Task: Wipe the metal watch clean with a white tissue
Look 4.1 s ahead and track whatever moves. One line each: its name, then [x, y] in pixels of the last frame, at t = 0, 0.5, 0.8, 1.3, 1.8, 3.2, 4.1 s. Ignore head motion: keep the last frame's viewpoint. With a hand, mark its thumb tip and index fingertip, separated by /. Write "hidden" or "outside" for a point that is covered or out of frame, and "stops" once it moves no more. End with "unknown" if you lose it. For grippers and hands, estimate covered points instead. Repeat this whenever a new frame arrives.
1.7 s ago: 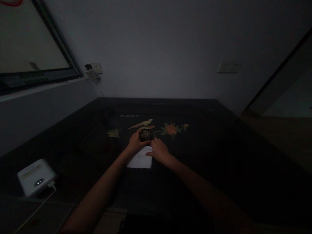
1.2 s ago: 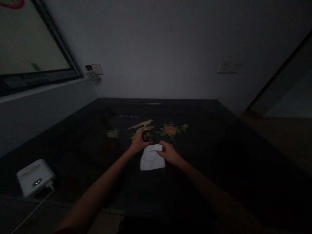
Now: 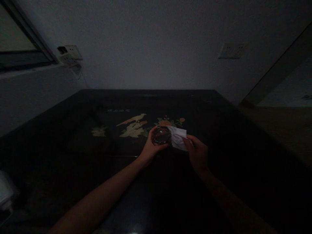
white tissue: [178, 138] [178, 135] [172, 133] [173, 134] [173, 135] [171, 141] [176, 136]
left hand: [169, 146]/[158, 127] [164, 137]/[166, 131] [161, 135]/[163, 131] [163, 138]/[161, 128] [162, 137]/[161, 129] [165, 140]/[164, 132] [166, 140]/[164, 131]
right hand: [184, 139]/[181, 138] [183, 139]/[179, 137] [176, 145]/[169, 140] [170, 154]/[165, 141] [174, 150]/[163, 142] [167, 156]/[163, 141] [173, 147]/[164, 141]

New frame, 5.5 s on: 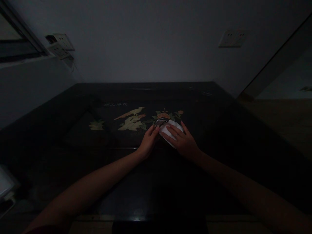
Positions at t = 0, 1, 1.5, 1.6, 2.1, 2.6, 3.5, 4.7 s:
white tissue: [172, 131] [169, 136] [169, 135] [168, 135] [166, 137] [174, 130] [164, 140] [174, 131]
right hand: [172, 139]/[161, 133] [169, 142]/[161, 135] [170, 142]/[161, 135] [168, 144]/[160, 136] [165, 148]/[158, 136] [170, 140]/[162, 132] [163, 154]/[161, 134] [167, 143]/[162, 132]

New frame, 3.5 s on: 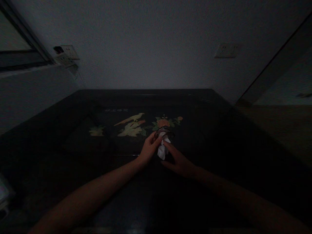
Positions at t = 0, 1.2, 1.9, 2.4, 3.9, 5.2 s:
white tissue: [163, 147] [174, 138] [166, 144] [170, 139] [170, 140] [165, 143]
right hand: [163, 161]/[161, 141] [167, 150]/[162, 139] [166, 152]/[158, 142] [171, 147]/[161, 141] [170, 149]/[159, 142] [165, 150]/[157, 141]

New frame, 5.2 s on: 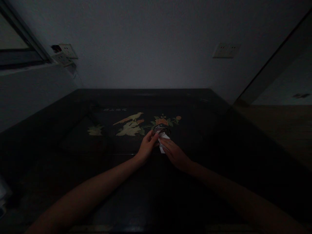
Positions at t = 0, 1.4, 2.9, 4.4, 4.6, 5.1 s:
white tissue: [163, 142] [163, 144] [163, 145] [162, 145] [165, 142] [169, 138]
right hand: [163, 149]/[155, 140] [162, 151]/[156, 140] [162, 155]/[156, 140] [161, 157]/[157, 140] [162, 153]/[157, 140] [165, 146]/[159, 139]

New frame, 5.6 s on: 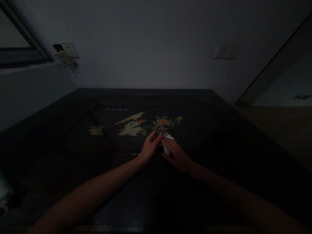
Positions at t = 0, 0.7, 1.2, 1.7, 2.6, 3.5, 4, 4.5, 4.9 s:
white tissue: [167, 142] [170, 138] [171, 139] [174, 143] [168, 138] [168, 139] [165, 143] [170, 139] [171, 137]
left hand: [163, 135]/[163, 133] [162, 134]/[163, 132] [161, 136]/[165, 131] [170, 147]/[167, 138] [158, 132]/[164, 131] [161, 133]/[163, 130] stops
right hand: [162, 154]/[158, 140] [169, 147]/[160, 140] [170, 148]/[161, 144] [171, 148]/[166, 145] [168, 148]/[159, 141] [167, 150]/[158, 139] [165, 154]/[159, 139] [169, 146]/[162, 138] [169, 146]/[161, 138]

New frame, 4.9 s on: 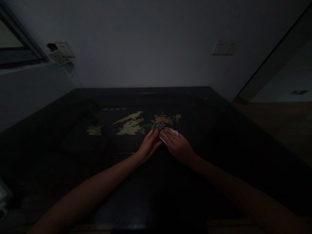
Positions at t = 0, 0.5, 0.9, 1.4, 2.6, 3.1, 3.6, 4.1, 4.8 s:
white tissue: [169, 135] [164, 142] [164, 141] [169, 135] [163, 143] [168, 135] [169, 134] [165, 139] [167, 136]

